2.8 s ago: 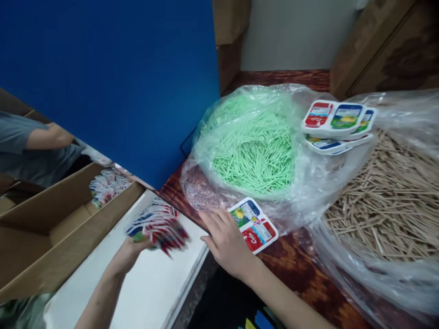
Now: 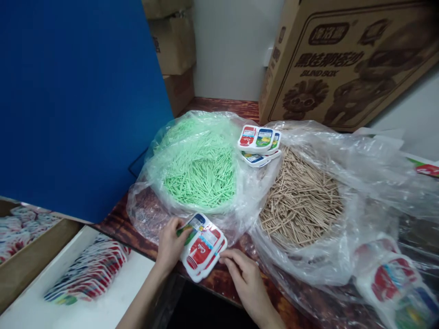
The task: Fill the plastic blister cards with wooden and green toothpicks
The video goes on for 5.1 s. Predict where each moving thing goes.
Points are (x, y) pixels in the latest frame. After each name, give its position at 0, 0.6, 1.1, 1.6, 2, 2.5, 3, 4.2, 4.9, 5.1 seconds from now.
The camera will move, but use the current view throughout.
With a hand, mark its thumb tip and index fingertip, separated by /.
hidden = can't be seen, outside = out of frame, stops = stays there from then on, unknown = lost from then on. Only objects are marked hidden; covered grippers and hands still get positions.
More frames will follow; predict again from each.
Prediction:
red and green blister card: (201, 244) (198, 241) (206, 250) (207, 251) (230, 247) (222, 246) (172, 232) (205, 244) (199, 242) (197, 243)
bunch of green toothpicks: hidden hidden hidden (219, 182) (225, 181) (224, 184) (238, 237) hidden (240, 247) (239, 253)
left hand: (189, 227)/(183, 232) (180, 230)/(187, 219) (190, 238)/(196, 232) (187, 238)/(194, 231) (218, 225)/(221, 231) (213, 227)/(217, 231) (169, 224)/(172, 223) (192, 231)/(193, 234) (193, 235)/(193, 234) (191, 237)/(191, 235)
right hand: (225, 259)/(217, 261) (223, 226)/(215, 226) (205, 180)/(209, 179) (217, 179)/(215, 181) (221, 182)/(222, 180) (221, 183)/(221, 183) (232, 235)/(227, 237) (216, 197)/(213, 199) (232, 246)/(230, 250) (232, 250)/(225, 253)

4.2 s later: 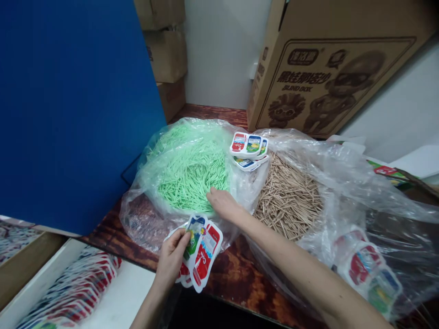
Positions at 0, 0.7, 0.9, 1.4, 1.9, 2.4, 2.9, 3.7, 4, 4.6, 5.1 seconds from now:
red and green blister card: (202, 249) (200, 250) (199, 252) (205, 260) (227, 285) (235, 289) (245, 286) (254, 288) (252, 268) (257, 285) (242, 276)
bunch of green toothpicks: hidden (238, 248) (236, 254) (241, 254) (247, 250) (254, 250) (260, 238) (245, 264) hidden hidden hidden
left hand: (191, 235)/(192, 239) (193, 239)/(192, 238) (192, 242)/(191, 240) (196, 246)/(195, 246) (213, 261)/(217, 267) (222, 265)/(221, 274) (233, 261)/(232, 271) (249, 284)/(247, 271) (245, 265)/(243, 264) (259, 280)/(254, 277) (248, 268)/(239, 276)
right hand: (212, 201)/(209, 204) (230, 247)/(228, 251) (230, 252)/(224, 256) (233, 253)/(226, 254) (240, 248)/(232, 252) (246, 247)/(237, 249) (262, 226)/(257, 229) (258, 263)/(247, 262) (264, 265)/(260, 255) (258, 257)/(270, 279) (278, 232)/(274, 239)

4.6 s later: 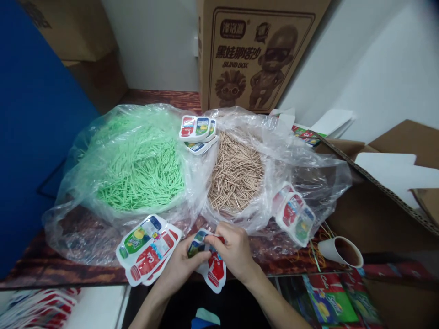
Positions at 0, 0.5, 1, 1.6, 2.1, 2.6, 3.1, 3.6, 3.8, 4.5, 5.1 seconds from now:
red and green blister card: (208, 257) (196, 254) (195, 265) (194, 264) (197, 265) (199, 266) (200, 266) (200, 226) (202, 233) (161, 239) (161, 244)
bunch of wooden toothpicks: hidden hidden hidden (243, 179) (250, 179) (245, 184) (240, 189) (223, 253) (219, 249) (209, 240) (210, 241)
left hand: (210, 252)/(208, 250) (200, 245)/(194, 255) (200, 253)/(197, 260) (199, 256)/(195, 262) (202, 260)/(199, 263) (204, 258)/(200, 263) (206, 260)/(204, 261) (206, 219)/(204, 221) (206, 227)/(203, 230) (169, 235)/(167, 231) (170, 236)/(168, 232)
right hand: (207, 232)/(219, 248) (226, 204)/(224, 211) (237, 191)/(232, 183) (241, 181)/(242, 184) (244, 172)/(243, 174) (232, 206)/(227, 206) (235, 183)/(237, 191) (205, 244)/(208, 248) (198, 248)/(203, 254) (203, 240)/(198, 243) (203, 241)/(197, 244)

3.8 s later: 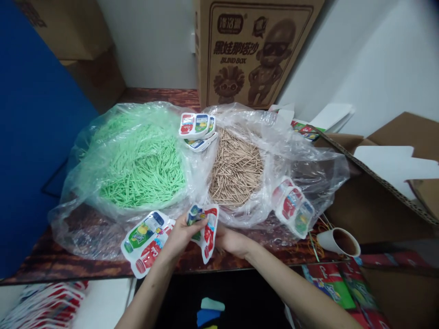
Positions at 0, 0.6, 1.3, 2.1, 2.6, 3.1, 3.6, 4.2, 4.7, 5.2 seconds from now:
red and green blister card: (204, 227) (165, 233) (165, 238) (175, 241) (185, 241) (194, 238) (203, 236) (200, 237) (184, 245) (172, 243)
bunch of wooden toothpicks: (221, 242) (211, 233) (212, 234) (211, 235) (213, 234) (229, 198) (213, 204) (204, 218) (190, 230) (177, 231)
left hand: (208, 220)/(204, 224) (172, 229)/(170, 225) (173, 230)/(171, 226) (184, 238)/(179, 235) (189, 235)/(185, 241) (196, 233)/(192, 238) (204, 232)/(201, 235) (202, 231)/(201, 230) (182, 240)/(181, 238) (168, 241)/(165, 235)
right hand: (201, 241)/(205, 246) (205, 234)/(200, 237) (205, 235)/(199, 237) (204, 234)/(198, 237) (205, 233)/(199, 237) (224, 200)/(221, 200) (213, 189)/(211, 195) (205, 222)/(201, 213) (213, 217)/(209, 219) (183, 235)/(182, 233)

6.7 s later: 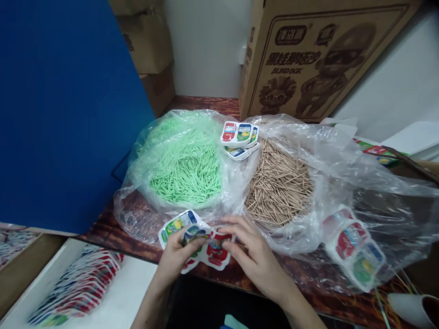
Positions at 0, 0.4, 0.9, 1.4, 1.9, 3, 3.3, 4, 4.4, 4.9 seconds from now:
red and green blister card: (209, 246) (145, 203) stops
red and green blister card: (180, 234) (180, 234) (180, 234) (180, 234) (180, 234) (180, 234) (180, 234) (180, 234) (180, 234) (189, 238)
bunch of green toothpicks: hidden hidden hidden hidden (206, 174) (210, 157) (209, 197) (222, 227) (227, 238) (217, 205)
left hand: (202, 239)/(200, 239) (147, 198)/(142, 197) (142, 192)/(136, 190) (137, 200)/(127, 192) (150, 204)/(146, 196) (188, 194)/(188, 193) (182, 185)/(182, 179) (222, 216)/(229, 212) (215, 246)/(219, 220) (191, 232)/(190, 222)
right hand: (225, 243)/(217, 233) (214, 235)/(206, 228) (207, 189)/(205, 192) (199, 186)/(198, 183) (200, 167)/(201, 169) (205, 155)/(207, 157) (194, 184)/(198, 190) (211, 229)/(214, 234) (224, 239)/(220, 240) (211, 193)/(210, 196)

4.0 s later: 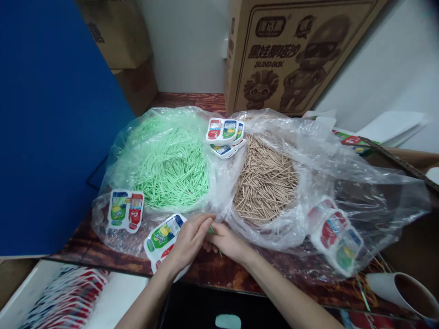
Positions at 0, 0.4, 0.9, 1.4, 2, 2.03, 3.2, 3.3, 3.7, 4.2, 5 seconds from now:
red and green blister card: (167, 242) (167, 242) (176, 246) (173, 246) (173, 244) (174, 244) (176, 236) (175, 234) (173, 231) (220, 264) (239, 253)
bunch of green toothpicks: (211, 230) (216, 241) (204, 207) (194, 178) (223, 244) (223, 246) (225, 243) (226, 243) (225, 243) (248, 225) (228, 235)
left hand: (209, 220)/(217, 214) (201, 253)/(205, 225) (178, 238)/(177, 227) (165, 231)/(166, 225) (162, 229)/(162, 231) (162, 229)/(162, 231) (161, 224)/(160, 227) (160, 224)/(160, 226) (156, 224)/(157, 224) (198, 244)/(198, 245) (215, 238)/(215, 235)
right hand: (199, 234)/(203, 238) (213, 242)/(209, 243) (198, 195)/(196, 199) (190, 183)/(189, 188) (218, 243)/(211, 244) (218, 244)/(211, 245) (220, 243)/(212, 243) (220, 243)/(212, 243) (221, 243)/(212, 243) (246, 218)/(243, 219) (242, 242)/(234, 220)

